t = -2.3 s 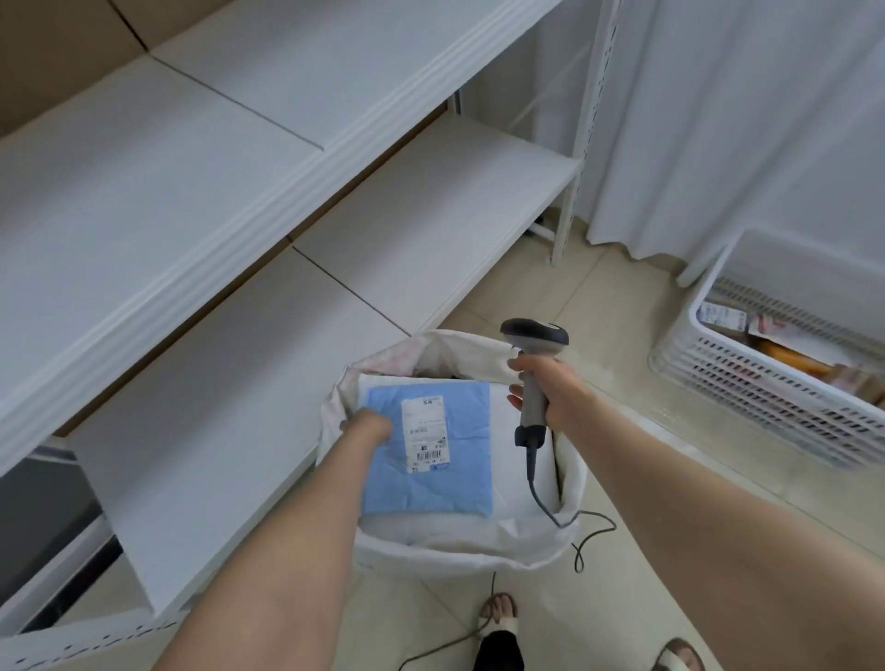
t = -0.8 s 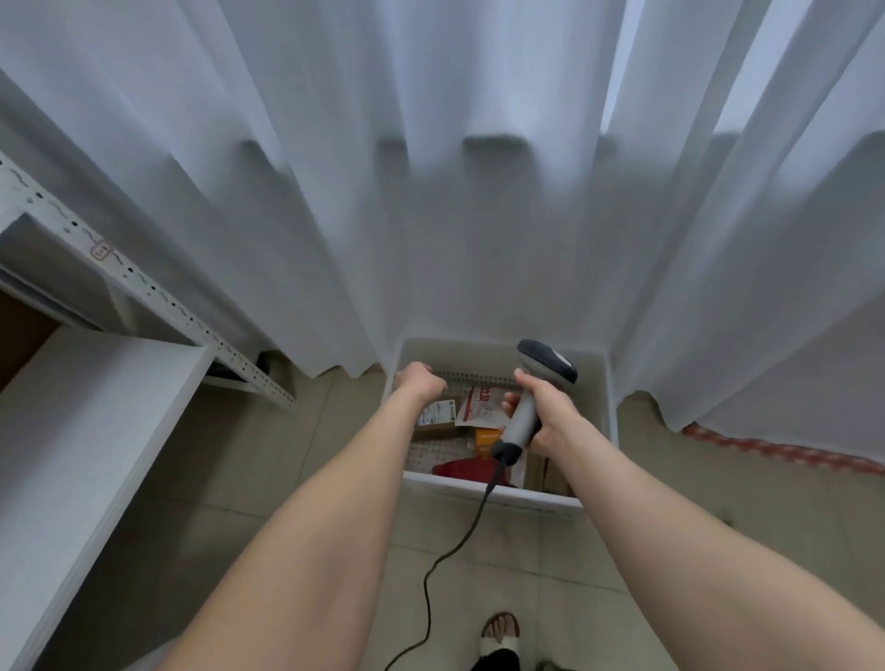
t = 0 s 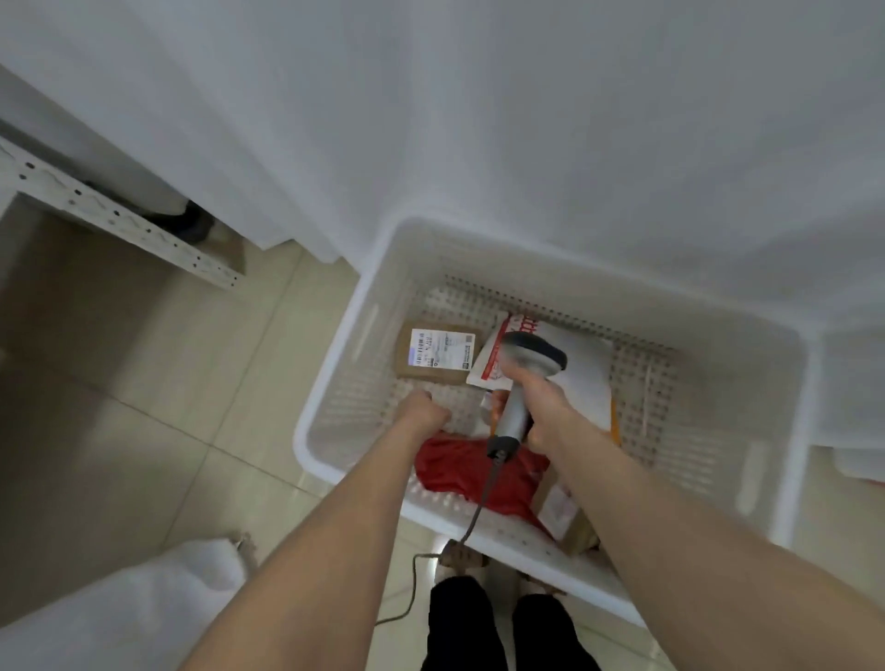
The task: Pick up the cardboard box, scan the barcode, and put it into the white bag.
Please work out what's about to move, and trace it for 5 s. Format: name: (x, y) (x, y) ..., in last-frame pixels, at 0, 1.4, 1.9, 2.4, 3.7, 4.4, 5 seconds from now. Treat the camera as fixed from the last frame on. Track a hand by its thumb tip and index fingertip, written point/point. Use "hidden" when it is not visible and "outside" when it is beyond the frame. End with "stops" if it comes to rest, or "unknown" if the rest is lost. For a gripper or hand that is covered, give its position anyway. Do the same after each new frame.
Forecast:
gray corded barcode scanner: (523, 385) (534, 330) hidden hidden hidden hidden hidden
brown cardboard box with white label: (438, 351) (464, 289) outside hidden hidden hidden hidden
left hand: (447, 417)/(431, 403) (434, 294)/(419, 294) unknown
right hand: (492, 365)/(497, 383) (495, 317)/(491, 325) unknown

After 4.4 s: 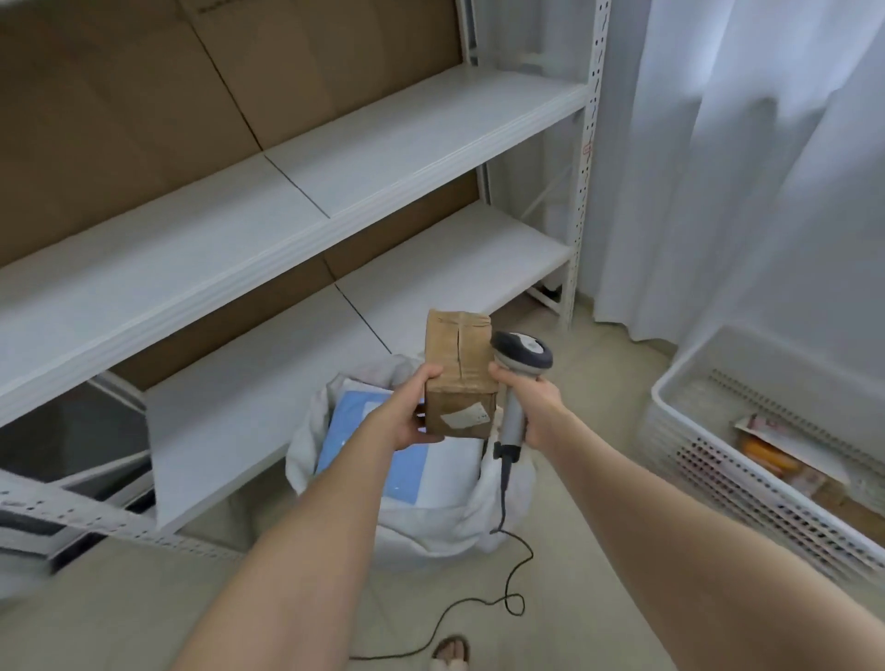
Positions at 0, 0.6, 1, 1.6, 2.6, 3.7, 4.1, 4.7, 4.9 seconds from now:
gray corded barcode scanner: (517, 387) (374, 404) (353, 412) (340, 416) (379, 405) outside outside outside outside
brown cardboard box with white label: (460, 374) (330, 392) (311, 408) (301, 415) (304, 428) hidden hidden hidden hidden
left hand: (446, 370)/(448, 391) (316, 390)/(308, 403) (300, 432)/(306, 435) (279, 417)/(276, 419) (313, 383)/(302, 378) (811, 327)/(801, 325) (884, 362)/(869, 355) (870, 467)/(845, 449) (855, 490)/(818, 454)
right hand: (483, 369)/(499, 373) (351, 400)/(358, 398) (323, 419)/(348, 414) (315, 420)/(339, 418) (362, 406)/(364, 408) outside/(881, 363) outside outside (874, 479)/(882, 489)

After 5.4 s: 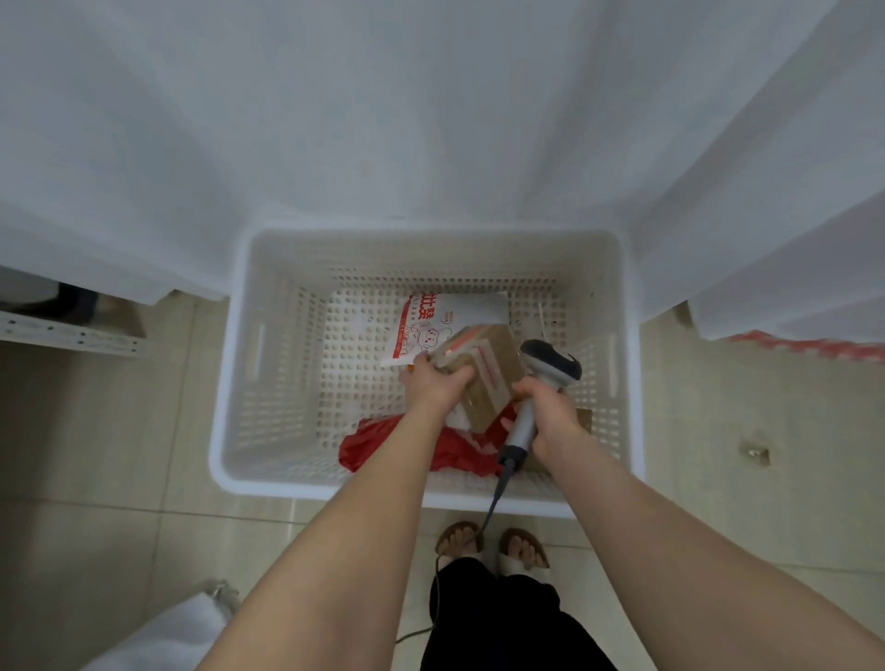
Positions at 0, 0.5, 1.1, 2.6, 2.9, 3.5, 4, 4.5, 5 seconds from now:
gray corded barcode scanner: (538, 394) (600, 243) hidden hidden hidden hidden hidden hidden hidden
cardboard box with red-printed tape: (478, 374) (376, 129) hidden hidden hidden hidden hidden hidden hidden
left hand: (473, 371)/(431, 354) (263, 114)/(321, 188) unknown
right hand: (509, 389)/(521, 390) (535, 195)/(567, 234) unknown

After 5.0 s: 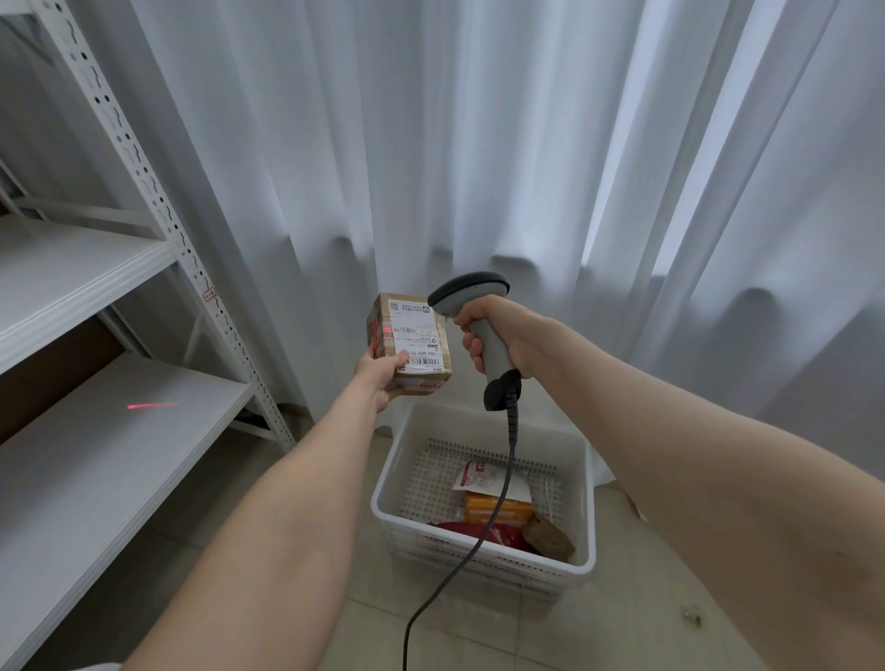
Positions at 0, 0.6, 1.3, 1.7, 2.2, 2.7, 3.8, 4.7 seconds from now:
gray corded barcode scanner: (484, 327) (477, 325) (466, 331) (456, 347) (478, 439) (327, 623) outside outside
cardboard box with red-printed tape: (409, 343) (406, 344) (401, 348) (394, 356) (378, 413) (227, 641) outside outside
left hand: (409, 358)/(396, 346) (405, 359)/(392, 347) (400, 363)/(388, 351) (391, 374)/(380, 359) (366, 431)/(355, 429) (187, 632)/(227, 643) outside outside
right hand: (455, 329)/(462, 331) (446, 326)/(449, 330) (438, 334)/(442, 337) (425, 349)/(428, 352) (440, 436)/(441, 430) (247, 638)/(275, 605) outside outside

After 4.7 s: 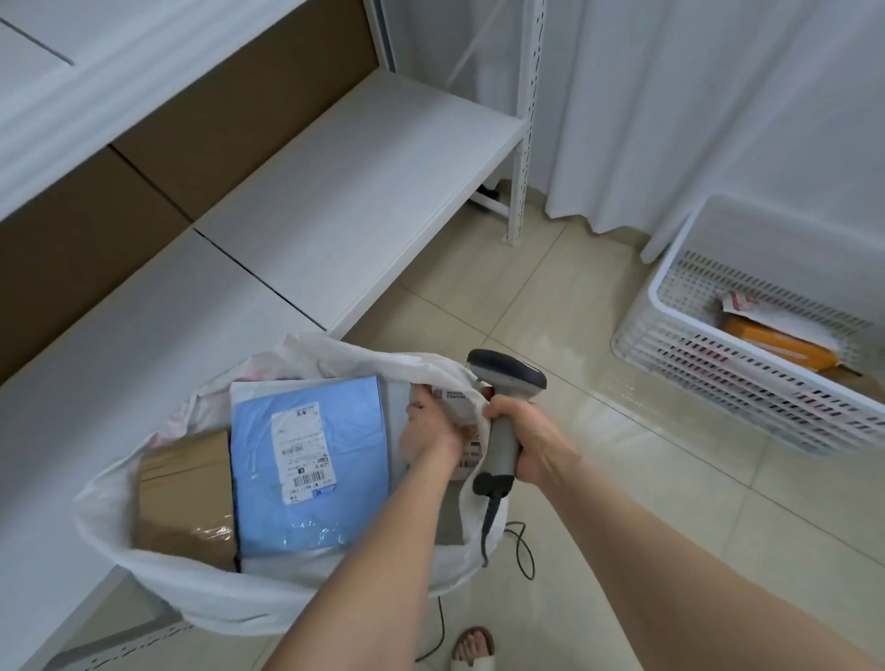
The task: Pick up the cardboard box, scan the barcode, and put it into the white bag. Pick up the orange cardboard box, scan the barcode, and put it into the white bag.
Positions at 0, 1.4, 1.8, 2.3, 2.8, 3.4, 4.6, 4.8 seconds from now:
gray corded barcode scanner: (503, 410) outside outside outside (884, 332) (859, 328) outside outside
cardboard box with red-printed tape: (460, 429) (483, 410) stops
orange cardboard box: (780, 344) (780, 344) (780, 344) (780, 344) (780, 344) (796, 319) outside outside
left hand: (469, 414)/(418, 385) outside outside outside (792, 318)/(768, 318) (764, 285)/(741, 299) outside outside
right hand: (481, 418)/(477, 404) outside outside outside (870, 315)/(863, 329) (847, 315)/(840, 325) outside outside

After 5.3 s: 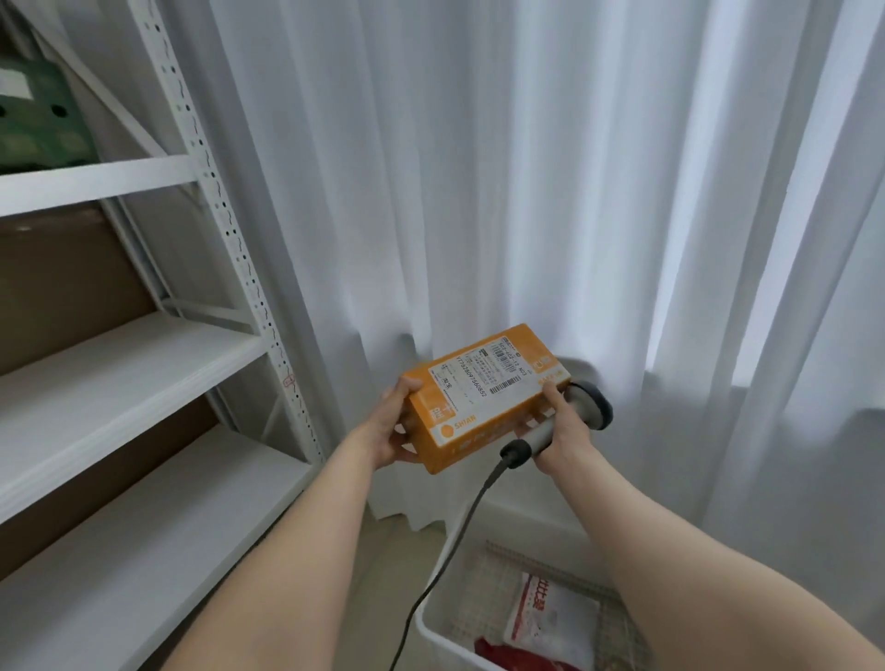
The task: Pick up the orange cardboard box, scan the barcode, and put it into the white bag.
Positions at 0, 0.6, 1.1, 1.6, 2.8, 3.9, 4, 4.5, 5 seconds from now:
gray corded barcode scanner: (564, 419) (506, 414) (455, 421) (433, 423) outside outside outside outside outside
orange cardboard box: (483, 396) (435, 421) (404, 436) (385, 441) outside outside outside outside outside
left hand: (425, 382)/(421, 398) (414, 444)/(408, 457) (402, 453)/(377, 451) (378, 458)/(360, 460) outside outside outside outside outside
right hand: (534, 381)/(538, 396) (474, 396)/(488, 396) (428, 414)/(429, 423) (404, 420)/(410, 425) outside outside outside outside outside

